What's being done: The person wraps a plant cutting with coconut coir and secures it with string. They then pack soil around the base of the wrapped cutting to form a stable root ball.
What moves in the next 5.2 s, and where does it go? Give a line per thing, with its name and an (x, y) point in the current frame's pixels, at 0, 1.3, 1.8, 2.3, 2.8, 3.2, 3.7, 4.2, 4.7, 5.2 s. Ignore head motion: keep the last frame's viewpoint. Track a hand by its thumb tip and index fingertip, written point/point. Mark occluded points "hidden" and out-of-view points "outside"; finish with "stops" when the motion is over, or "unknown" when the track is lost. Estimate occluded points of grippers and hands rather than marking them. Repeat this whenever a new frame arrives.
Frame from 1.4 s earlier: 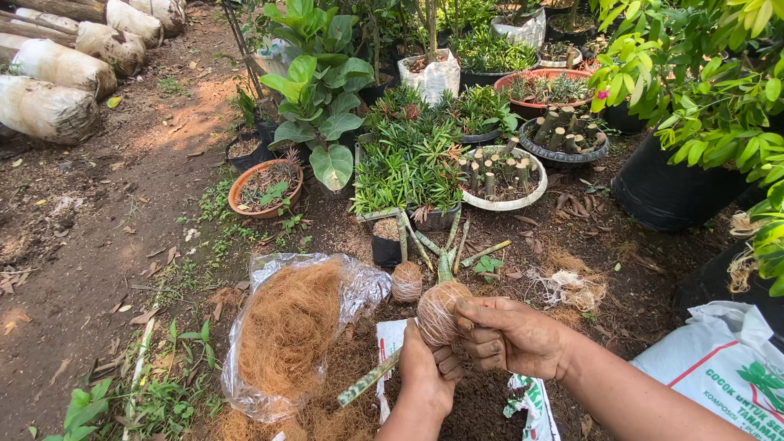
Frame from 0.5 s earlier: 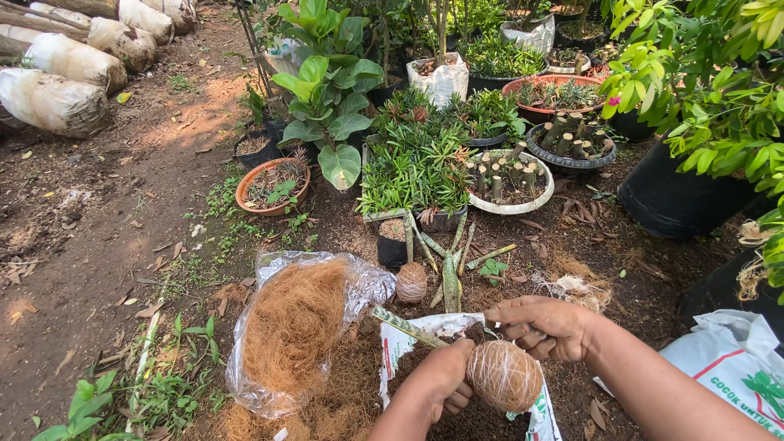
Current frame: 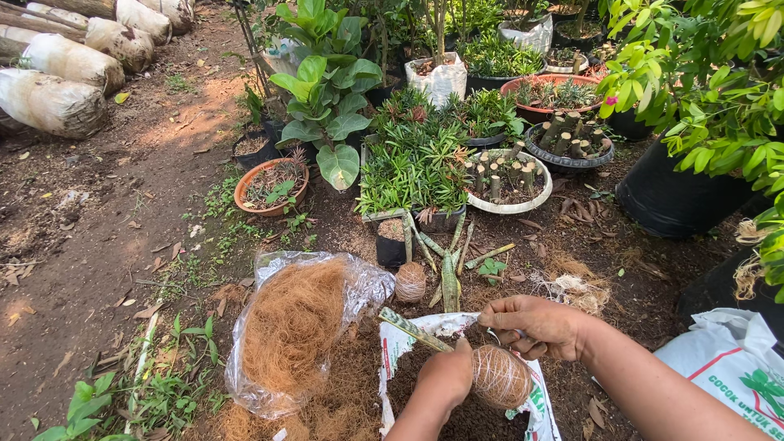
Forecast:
plant cutting with coir-wrapped root ball: (499, 375) (424, 302) (437, 305) (410, 291) (496, 366) (483, 352) (443, 320) (417, 308) (458, 316) (488, 364)
small spool of white string: (519, 334) hidden hidden hidden (528, 305) (535, 298) (500, 314) hidden hidden hidden
left hand: (461, 338)/(456, 368) (399, 321)/(422, 319) (398, 316)/(424, 323) (396, 307)/(411, 310) (471, 340)/(483, 363) (447, 338)/(458, 356) (416, 335)/(439, 336) (405, 326)/(415, 318) (429, 310)/(451, 322) (465, 331)/(470, 357)
right hand: (485, 321)/(484, 328) (455, 312)/(473, 337) (441, 349)/(464, 377) (470, 301)/(469, 309) (505, 287)/(512, 293) (512, 265)/(495, 271) (479, 284)/(497, 311) (470, 288)/(488, 324) (471, 305)/(469, 325) (481, 314)/(478, 319)

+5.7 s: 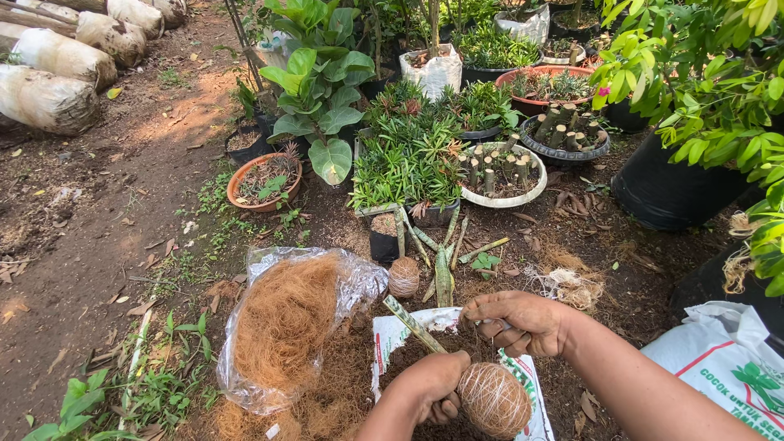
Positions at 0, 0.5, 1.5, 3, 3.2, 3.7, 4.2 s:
plant cutting with coir-wrapped root ball: (492, 397) (440, 342) (444, 307) (410, 304) (406, 298) (466, 350) (490, 393)
small spool of white string: (505, 326) (452, 314) hidden hidden hidden hidden (504, 324)
left hand: (466, 364)/(460, 384) (428, 328)/(450, 347) (411, 307)/(429, 317) (380, 319)/(405, 319) (374, 312)/(398, 310) (429, 314)/(454, 331) (461, 352)/(456, 383)
right hand: (471, 311)/(470, 315) (436, 307)/(437, 314) (457, 305)/(459, 319) (452, 292)/(451, 309) (456, 295)/(455, 305) (457, 308)/(453, 315) (468, 301)/(476, 308)

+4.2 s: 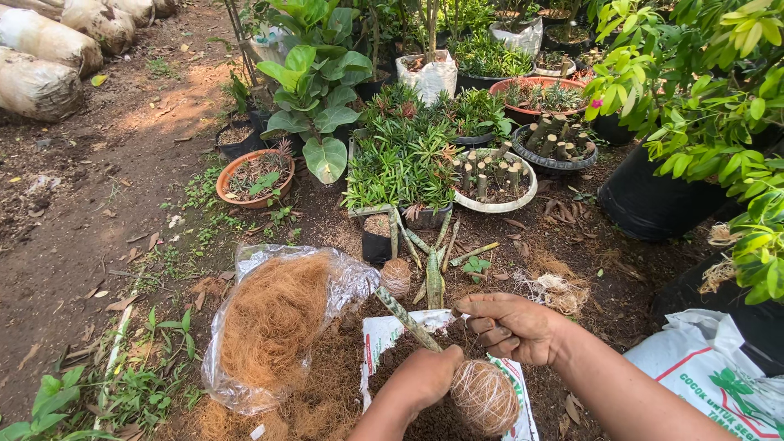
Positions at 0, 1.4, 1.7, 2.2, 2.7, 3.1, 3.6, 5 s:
plant cutting with coir-wrapped root ball: (483, 394) (410, 302) (455, 353) (467, 389) (419, 318) (405, 307) (477, 383) (395, 299)
small spool of white string: (500, 327) (453, 333) hidden hidden hidden (450, 321) hidden hidden
left hand: (455, 354)/(449, 385) (375, 308)/(405, 308) (419, 322)/(438, 343) (438, 349)/(436, 381) (389, 334)/(412, 336) (371, 320)/(398, 317) (441, 345)/(461, 369) (369, 304)/(392, 304)
right hand: (465, 304)/(472, 310) (442, 309)/(454, 324) (460, 305)/(464, 319) (462, 299)/(461, 307) (452, 293)/(454, 304) (448, 309)/(446, 315) (469, 310)/(466, 316) (456, 302)/(452, 309)

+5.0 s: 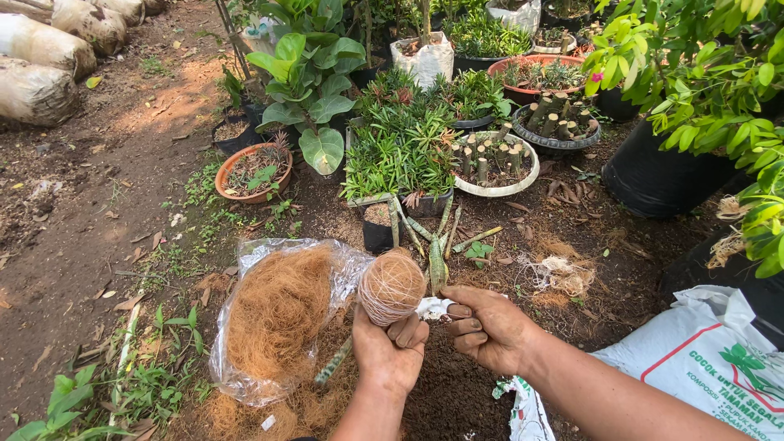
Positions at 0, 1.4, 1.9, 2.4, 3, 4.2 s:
plant cutting with coir-wrapped root ball: (392, 289) (442, 334) (400, 284) (442, 317) (464, 350) (413, 287)
small spool of white string: hidden (483, 330) (457, 298) (475, 289) (494, 278) (457, 314)
left hand: (366, 295)/(389, 294) (417, 313)/(429, 336) (365, 306)/(397, 298) (399, 289)/(433, 305) (431, 333)/(439, 351) (391, 297)/(412, 289)
right hand: (454, 290)/(449, 297) (445, 306)/(441, 311) (464, 268)/(459, 277) (460, 294)/(446, 296) (468, 274)/(475, 284) (447, 284)/(443, 294)

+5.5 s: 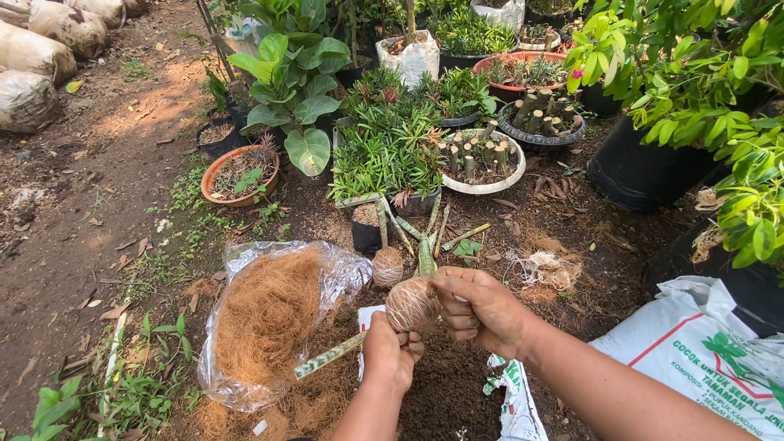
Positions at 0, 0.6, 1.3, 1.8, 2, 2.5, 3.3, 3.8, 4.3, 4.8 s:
plant cutting with coir-wrapped root ball: (413, 305) (394, 291) (438, 317) (475, 396) (465, 367) (425, 313) (396, 295) (404, 293) (459, 397) (443, 347)
small spool of white string: hidden hidden hidden (460, 301) (470, 282) (469, 279) hidden hidden hidden (465, 306)
left hand: (383, 315)/(405, 313) (372, 313)/(390, 304) (403, 303)/(429, 314) (450, 355)/(449, 378) (434, 339)/(439, 365) (388, 316)/(413, 321) (372, 313)/(391, 304) (380, 291)/(402, 285) (442, 349)/(444, 376) (418, 322)/(418, 346)
right hand: (436, 275)/(455, 292) (440, 266)/(441, 283) (447, 283)/(438, 298) (438, 311)/(452, 322) (449, 284)/(457, 301) (459, 255)/(474, 275) (438, 286)/(443, 303) (447, 277)/(440, 291) (444, 306)/(454, 318) (441, 284)/(459, 303)

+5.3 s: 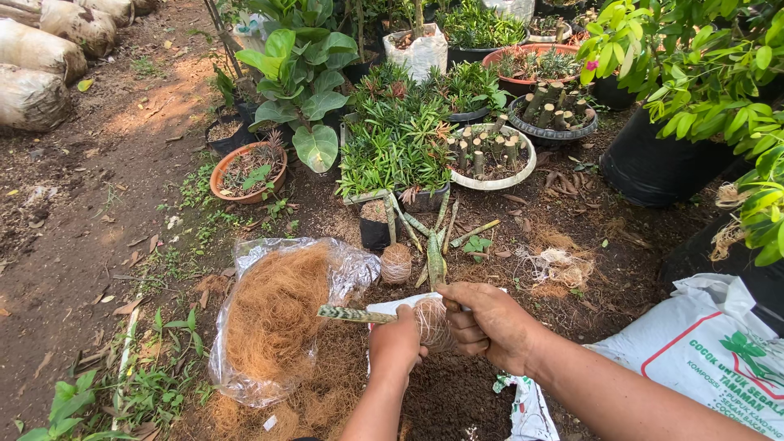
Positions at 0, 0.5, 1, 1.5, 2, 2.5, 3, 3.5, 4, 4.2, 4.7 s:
plant cutting with coir-wrapped root ball: (431, 323) (413, 293) (450, 325) (472, 379) (427, 313) (397, 291) (439, 307) (470, 362) (453, 335) (429, 314) (394, 287)
small spool of white string: (464, 309) (473, 293) (475, 297) (476, 300) (469, 303) (457, 302) (470, 308) (483, 315) (457, 300) (451, 311) (434, 313)
left hand: (406, 307)/(418, 329) (382, 301)/(404, 302) (411, 298)/(445, 313) (449, 337)/(446, 372) (397, 315)/(421, 323) (363, 315)/(388, 315) (396, 304)/(427, 307) (437, 320)/(443, 351) (421, 318)/(437, 343) (403, 312)/(430, 318) (372, 308)/(390, 299)
right hand: (441, 284)/(460, 306) (462, 267)/(468, 287) (453, 296)/(440, 307) (460, 285)/(472, 298) (445, 277)/(457, 295) (447, 279)/(453, 297) (444, 283)/(432, 300) (455, 303)/(435, 304) (441, 279)/(452, 299) (433, 287)/(441, 314) (434, 290)/(444, 308)

